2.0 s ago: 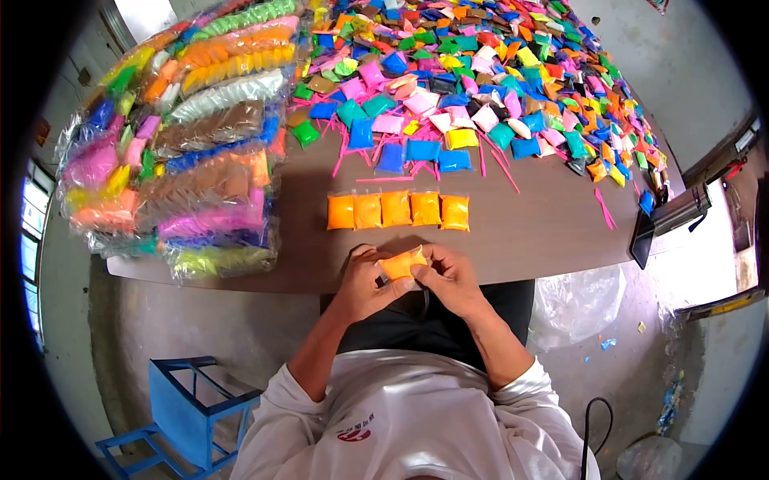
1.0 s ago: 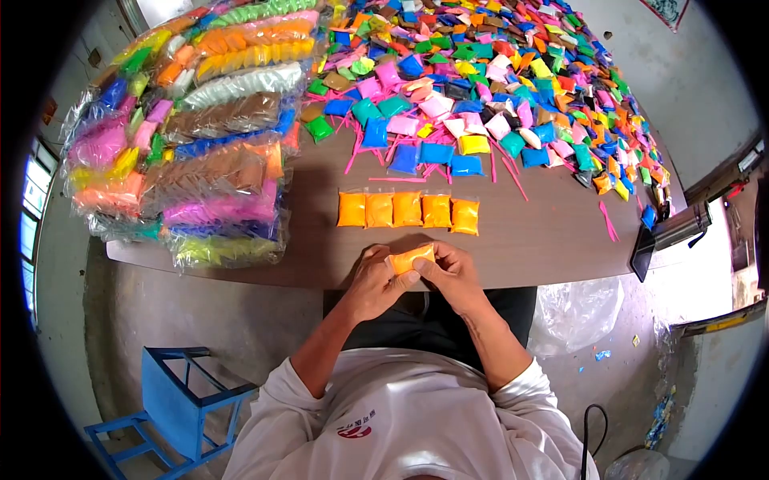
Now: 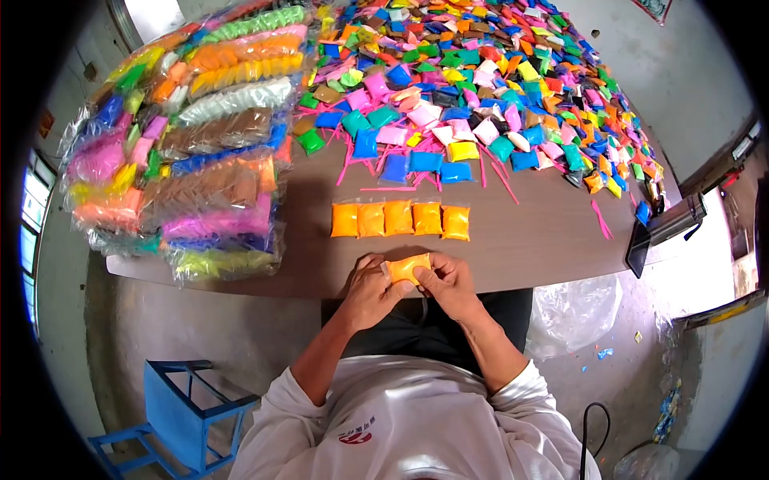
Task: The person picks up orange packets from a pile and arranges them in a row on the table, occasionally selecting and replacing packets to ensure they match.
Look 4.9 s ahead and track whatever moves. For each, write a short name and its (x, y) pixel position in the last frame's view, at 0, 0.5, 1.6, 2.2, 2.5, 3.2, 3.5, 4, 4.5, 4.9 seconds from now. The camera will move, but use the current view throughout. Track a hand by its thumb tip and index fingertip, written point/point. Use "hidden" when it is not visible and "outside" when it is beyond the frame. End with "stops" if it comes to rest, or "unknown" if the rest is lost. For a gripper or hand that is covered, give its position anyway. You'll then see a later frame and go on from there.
orange packet: (408, 269) (401, 271) (482, 223) (474, 216) stops
orange packet: (595, 181) (595, 181) (595, 181) (595, 181) (595, 181) (595, 181) (595, 181) (593, 181) (598, 180) (541, 232)
left hand: (412, 282)/(405, 271) (409, 287)/(405, 278) (412, 288)/(398, 291) (414, 286)/(400, 288) stops
right hand: (414, 266)/(408, 266) (413, 267)/(405, 269) (484, 225)/(497, 210) (468, 222)/(477, 206) (470, 210)/(480, 198) (433, 223)/(438, 197) (483, 199)/(490, 183) (600, 177)/(604, 182) (596, 181)/(597, 179) (539, 225)/(536, 207)

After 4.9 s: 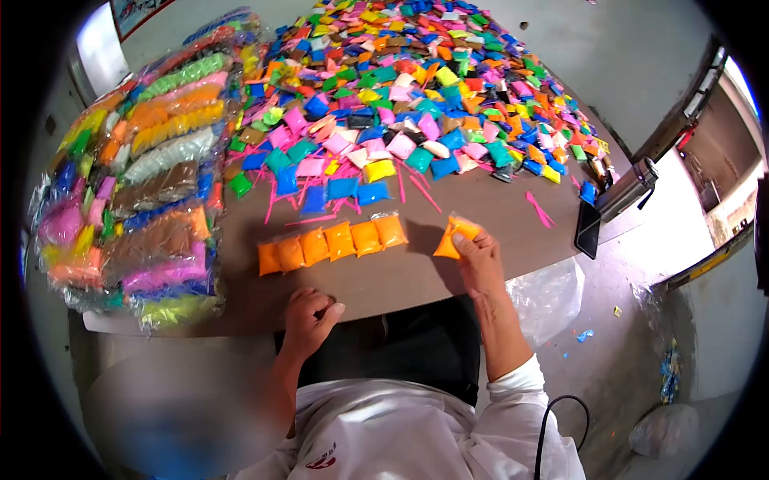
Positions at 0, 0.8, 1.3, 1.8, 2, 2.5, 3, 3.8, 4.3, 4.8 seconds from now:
orange packet: (457, 238) (337, 292) stops
right hand: (454, 231)/(451, 213) (338, 292)/(333, 272) (335, 293)/(332, 285) (337, 289)/(331, 280) (336, 287)/(330, 276) (335, 288)/(331, 280) (348, 280)/(334, 267) (340, 284)/(333, 274) (334, 290)/(327, 282) (334, 289)/(330, 298)

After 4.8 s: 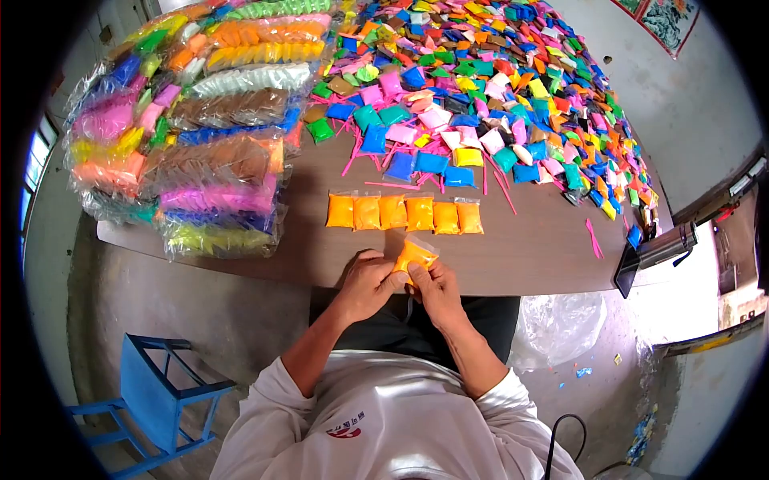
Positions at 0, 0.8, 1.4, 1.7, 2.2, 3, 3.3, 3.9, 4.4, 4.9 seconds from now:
orange packet: (415, 260) (413, 259) (407, 263) (408, 262) (408, 262) (413, 265) (412, 271) (512, 217) (491, 220) (493, 219)
right hand: (411, 259)/(403, 267) (414, 257)/(406, 253) (416, 257)/(405, 253) (418, 253)/(405, 251) (424, 249)/(409, 247) (418, 260)/(408, 258) (425, 268)/(411, 252) (511, 207)/(510, 211) (499, 213)/(508, 210) (562, 173)/(562, 170)

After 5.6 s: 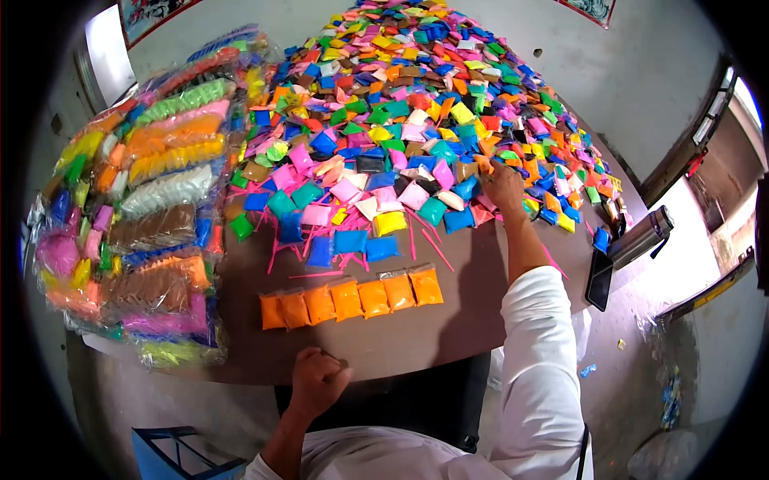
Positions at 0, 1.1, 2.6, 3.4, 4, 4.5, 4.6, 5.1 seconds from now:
orange packet: (484, 167) (412, 294) (347, 365) (353, 360) (344, 366) (443, 306) (464, 285) (453, 283)
right hand: (483, 173)/(489, 157) (423, 298)/(416, 281) (340, 358)/(334, 351) (353, 368)/(344, 354) (351, 374)/(351, 342) (449, 302)/(444, 295) (468, 279)/(464, 275) (462, 275)/(472, 271)

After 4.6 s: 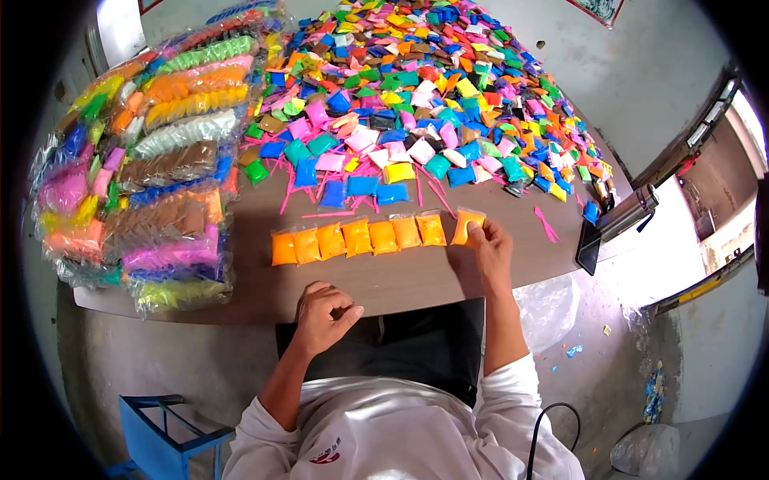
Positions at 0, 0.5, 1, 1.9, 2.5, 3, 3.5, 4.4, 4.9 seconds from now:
orange packet: hidden (551, 171) (552, 171) (552, 179) (388, 295) (360, 296) (346, 288) (354, 290) (365, 299)
left hand: (359, 308)/(348, 309) (359, 303)/(349, 308) (358, 303)/(349, 309) (361, 289)/(347, 305) (359, 297)/(346, 302) (358, 301)/(348, 303) (343, 291)/(343, 294) (358, 305)/(354, 304) (360, 311)/(349, 312)
right hand: (472, 221)/(467, 219) (464, 221)/(473, 219) (542, 185)/(548, 175) (556, 175)/(545, 174) (383, 306)/(381, 300) (361, 299)/(357, 295) (356, 293)/(347, 289) (363, 279)/(355, 279) (367, 298)/(365, 296)

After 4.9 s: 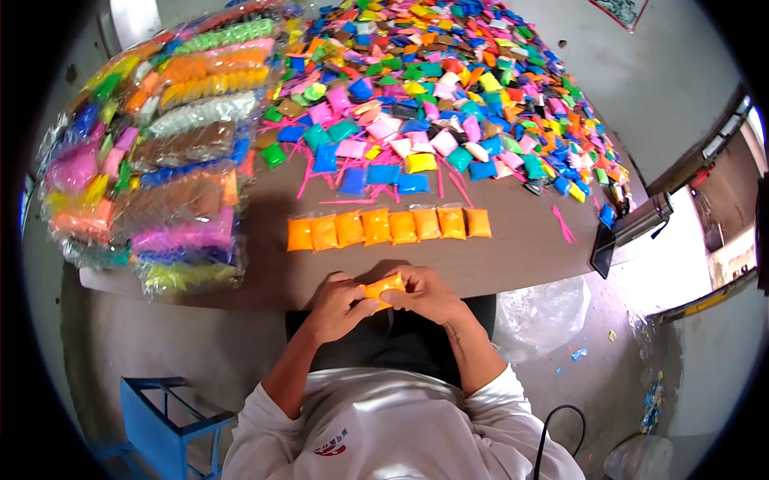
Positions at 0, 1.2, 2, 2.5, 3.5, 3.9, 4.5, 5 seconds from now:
orange packet: (383, 289) (510, 222) (503, 220) stops
right hand: (385, 288)/(382, 286) (522, 215)/(513, 220) (508, 235)/(506, 224) (500, 225)/(499, 219) (346, 249)/(349, 221) (358, 253)/(364, 235) (405, 249)/(417, 225) (461, 232)/(479, 212)

